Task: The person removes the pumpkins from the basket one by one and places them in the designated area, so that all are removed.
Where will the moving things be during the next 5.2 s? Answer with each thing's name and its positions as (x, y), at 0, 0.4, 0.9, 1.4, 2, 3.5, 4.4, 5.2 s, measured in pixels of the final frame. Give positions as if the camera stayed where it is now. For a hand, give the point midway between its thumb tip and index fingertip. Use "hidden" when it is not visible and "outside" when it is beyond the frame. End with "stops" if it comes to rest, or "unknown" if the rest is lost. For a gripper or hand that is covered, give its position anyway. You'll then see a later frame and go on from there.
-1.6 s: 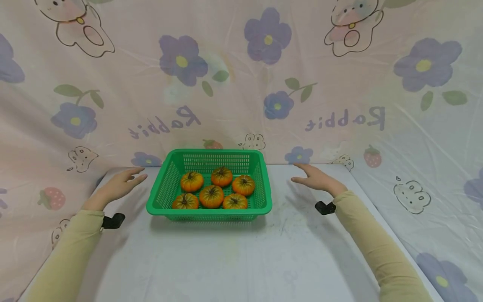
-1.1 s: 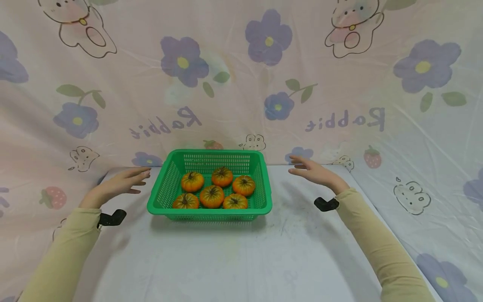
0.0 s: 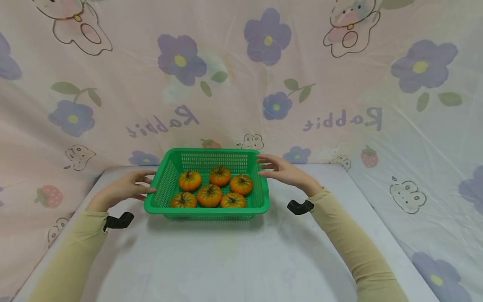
right hand: (260, 165) (251, 168) (240, 173) (237, 174) (235, 179) (239, 184) (237, 187) (238, 181)

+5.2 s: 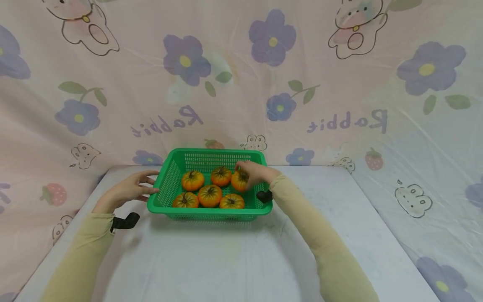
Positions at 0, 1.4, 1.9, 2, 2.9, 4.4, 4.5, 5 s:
small orange pumpkin: (241, 180) (276, 162) (282, 168) (283, 170) (281, 181) stops
right hand: (241, 181) (279, 162) (285, 168) (285, 170) (285, 180) (284, 154) (280, 153) (261, 156)

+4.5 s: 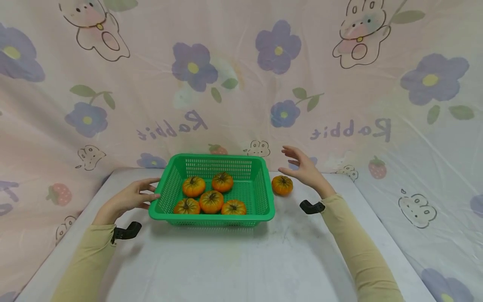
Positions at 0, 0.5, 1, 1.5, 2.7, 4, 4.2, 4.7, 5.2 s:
right hand: (283, 159) (264, 161) (246, 173) (234, 185) (231, 200) (233, 204) stops

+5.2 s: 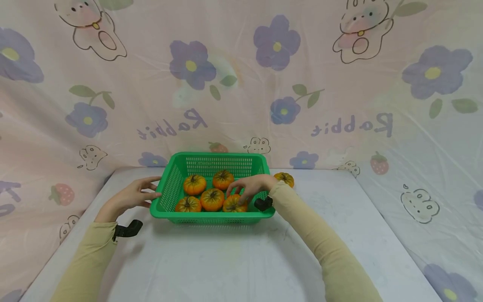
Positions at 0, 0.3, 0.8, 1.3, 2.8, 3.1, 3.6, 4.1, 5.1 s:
small orange pumpkin: (235, 205) (235, 203) (240, 195) (256, 177) (307, 186) (306, 193) (307, 192) (307, 188) (305, 185)
right hand: (234, 202) (235, 200) (241, 188) (260, 172) (315, 182) (315, 189) (317, 188) (318, 184) (317, 182)

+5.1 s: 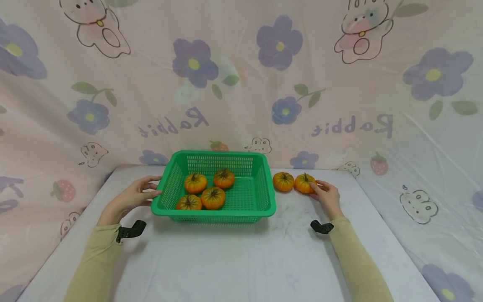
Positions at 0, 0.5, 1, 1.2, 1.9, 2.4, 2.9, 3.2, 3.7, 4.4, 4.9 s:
right hand: (317, 182) (328, 173) (311, 154) (300, 151) (261, 151) (245, 156) (234, 160) (232, 162) (227, 165) (223, 175) (224, 180)

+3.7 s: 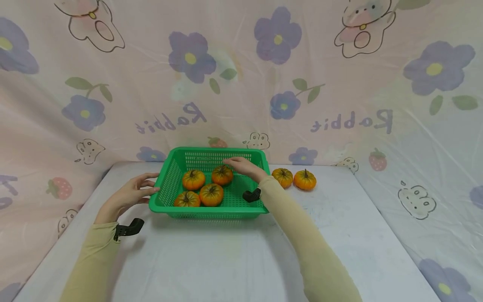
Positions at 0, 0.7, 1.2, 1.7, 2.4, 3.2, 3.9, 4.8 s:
small orange pumpkin: (222, 175) (221, 175) (222, 177) (223, 179) (224, 181) (226, 180) (235, 167) (258, 161)
right hand: (225, 162) (222, 172) (222, 177) (224, 181) (225, 182) (227, 181) (237, 168) (261, 160)

